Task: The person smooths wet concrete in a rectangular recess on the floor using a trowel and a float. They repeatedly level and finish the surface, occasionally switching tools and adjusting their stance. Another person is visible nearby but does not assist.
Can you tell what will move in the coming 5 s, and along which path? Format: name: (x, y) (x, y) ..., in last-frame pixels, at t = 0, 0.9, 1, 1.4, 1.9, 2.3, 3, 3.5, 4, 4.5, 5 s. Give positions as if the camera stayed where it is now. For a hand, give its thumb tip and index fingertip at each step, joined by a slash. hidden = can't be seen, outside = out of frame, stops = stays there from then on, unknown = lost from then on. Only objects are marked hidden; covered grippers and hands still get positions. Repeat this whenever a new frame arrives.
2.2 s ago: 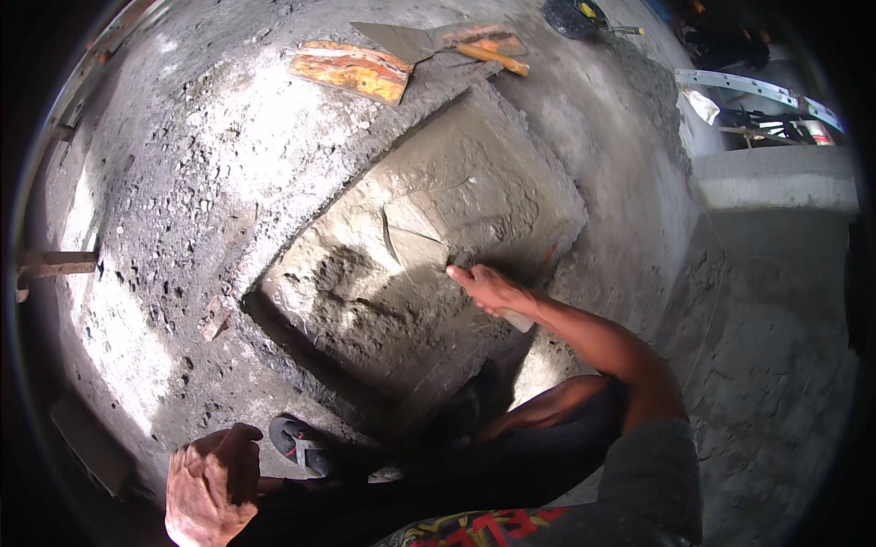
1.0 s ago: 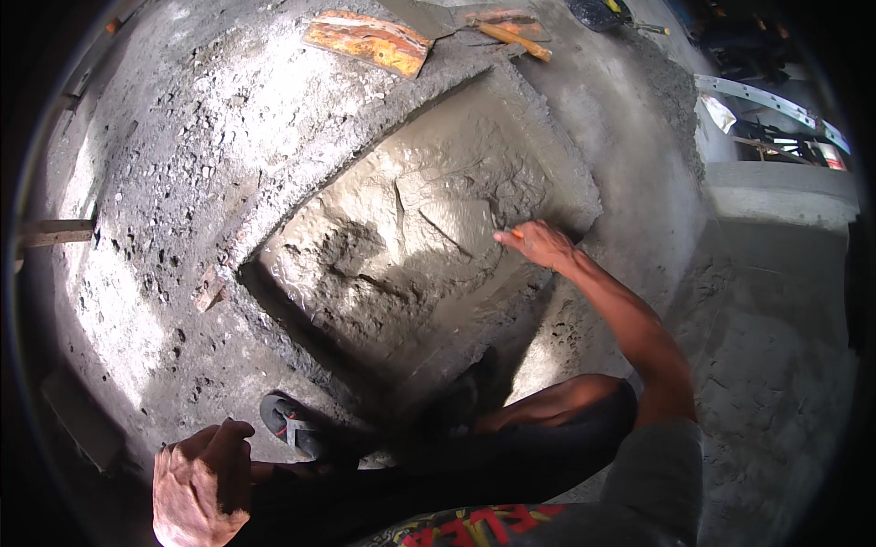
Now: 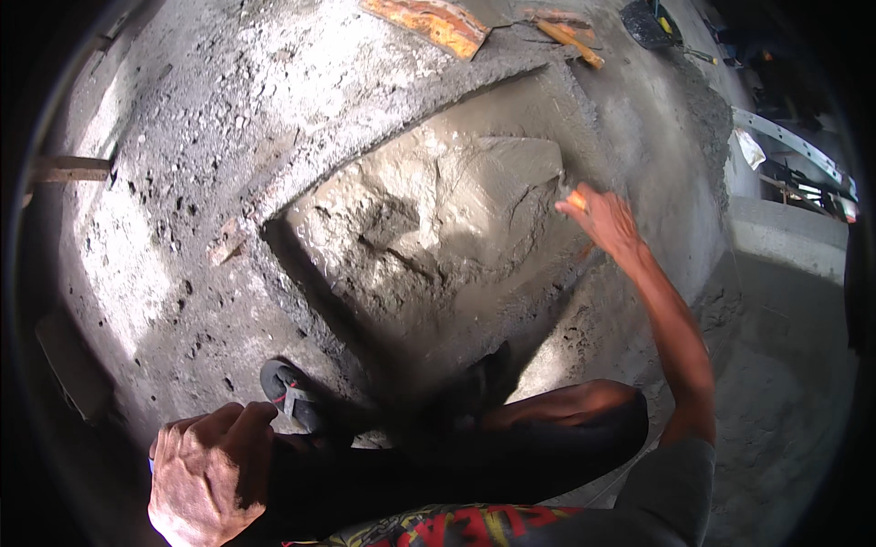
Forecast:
pointed metal trowel with orange handle: (553, 172) (507, 213) (449, 223) (526, 186) (477, 214) (433, 270) (425, 263) (495, 213) (446, 264) (460, 276) (492, 201)
left hand: (255, 436)/(259, 412) (251, 449)/(254, 432) (255, 441)/(259, 423) (255, 445)/(252, 411) (257, 433)/(258, 403) (247, 434)/(241, 404) (170, 425)/(168, 407) (180, 417)/(171, 401) (184, 412)/(176, 392) (185, 421)/(174, 401) (187, 403)/(178, 383)
right hand: (555, 207)/(578, 207) (514, 233)/(539, 243) (472, 242)/(497, 246) (527, 206)/(552, 224) (488, 229)/(516, 239) (448, 290)/(467, 287) (437, 295)/(455, 282) (497, 236)/(526, 241) (453, 290)/(480, 276) (482, 312)/(504, 298) (501, 220)/(532, 220)

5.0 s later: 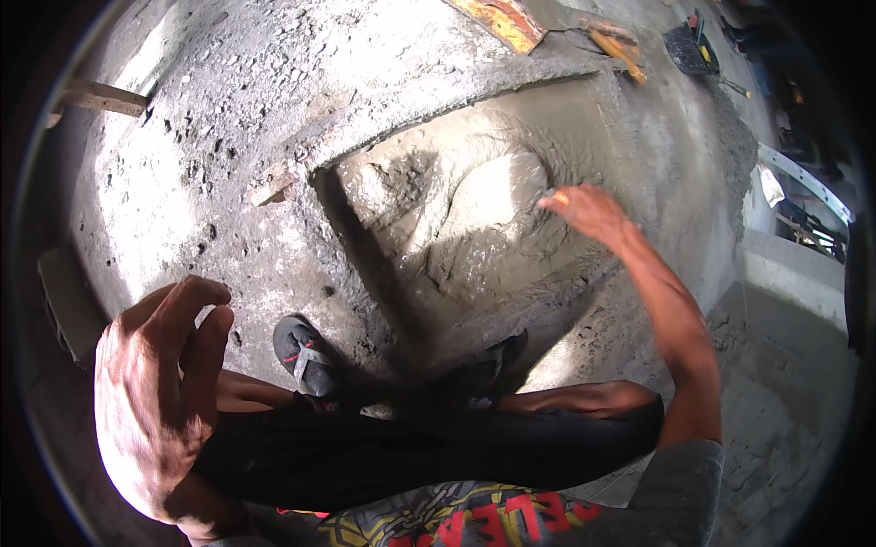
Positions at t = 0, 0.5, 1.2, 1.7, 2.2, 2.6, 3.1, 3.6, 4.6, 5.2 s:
pointed metal trowel with orange handle: (534, 189) (476, 298) (485, 266) (547, 194) (536, 198) (589, 175) (516, 222) (459, 195) (476, 218) (436, 252)
left hand: (220, 322)/(211, 301) (233, 330)/(225, 325) (238, 340)/(233, 320) (240, 341)/(234, 324) (243, 325)/(236, 311) (231, 333)/(224, 320) (244, 334)/(236, 314) (246, 333)/(235, 327) (233, 340)/(221, 338) (251, 350)/(241, 341)
right hand: (542, 207)/(568, 213) (491, 318)/(511, 298) (501, 289)/(528, 281) (552, 221)/(576, 218) (539, 223)/(560, 213) (590, 200)/(605, 197) (525, 241)/(536, 242) (480, 217)/(492, 206) (489, 239)/(506, 227) (449, 275)/(469, 263)

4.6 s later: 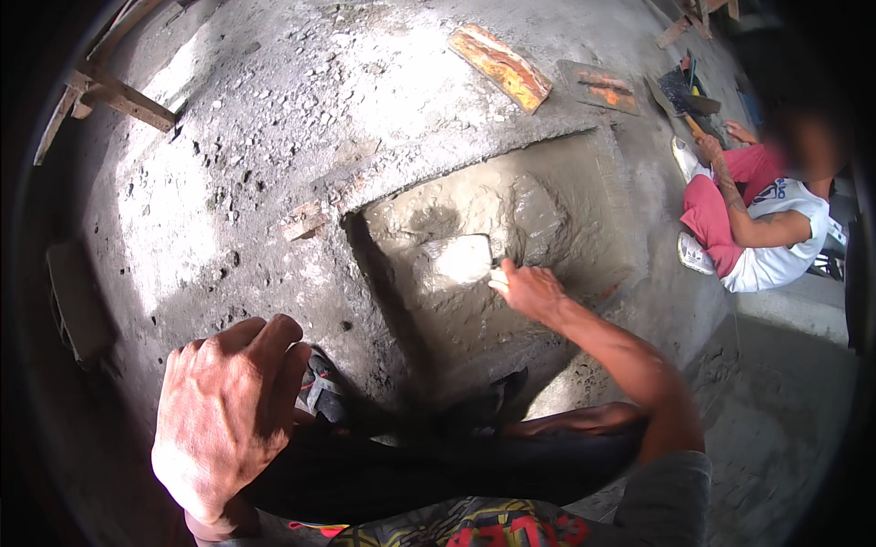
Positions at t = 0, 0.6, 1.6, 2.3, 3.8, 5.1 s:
pointed metal trowel with orange handle: (485, 264) (448, 294) (502, 267) (530, 274) (498, 251) (432, 272)
left hand: (297, 355)/(284, 352) (314, 364)/(303, 356) (307, 365)/(291, 359) (301, 363)/(288, 361) (292, 349)/(278, 349) (306, 362)/(292, 359)
right hand: (496, 284)/(511, 273) (459, 315)/(477, 305) (512, 285)/(530, 277) (538, 289)/(556, 286) (514, 265)/(526, 263) (441, 290)/(455, 284)

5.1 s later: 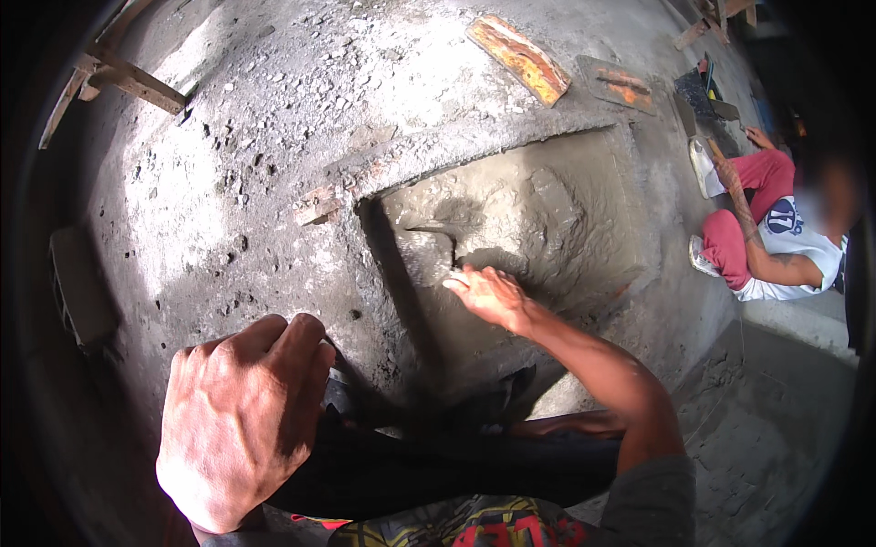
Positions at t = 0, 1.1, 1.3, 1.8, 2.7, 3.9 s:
pointed metal trowel with orange handle: (445, 263) (483, 250) (440, 276) (477, 253) (496, 213) (521, 253)
left hand: (318, 355)/(304, 352) (296, 363)/(279, 362) (300, 366)/(289, 356) (306, 383)/(307, 354) (320, 371)/(311, 358) (328, 373)/(309, 367)
right hand: (454, 281)/(468, 276) (497, 268)/(508, 265) (444, 295)/(452, 291) (482, 276)/(495, 272) (515, 235)/(532, 233) (528, 267)/(545, 265)

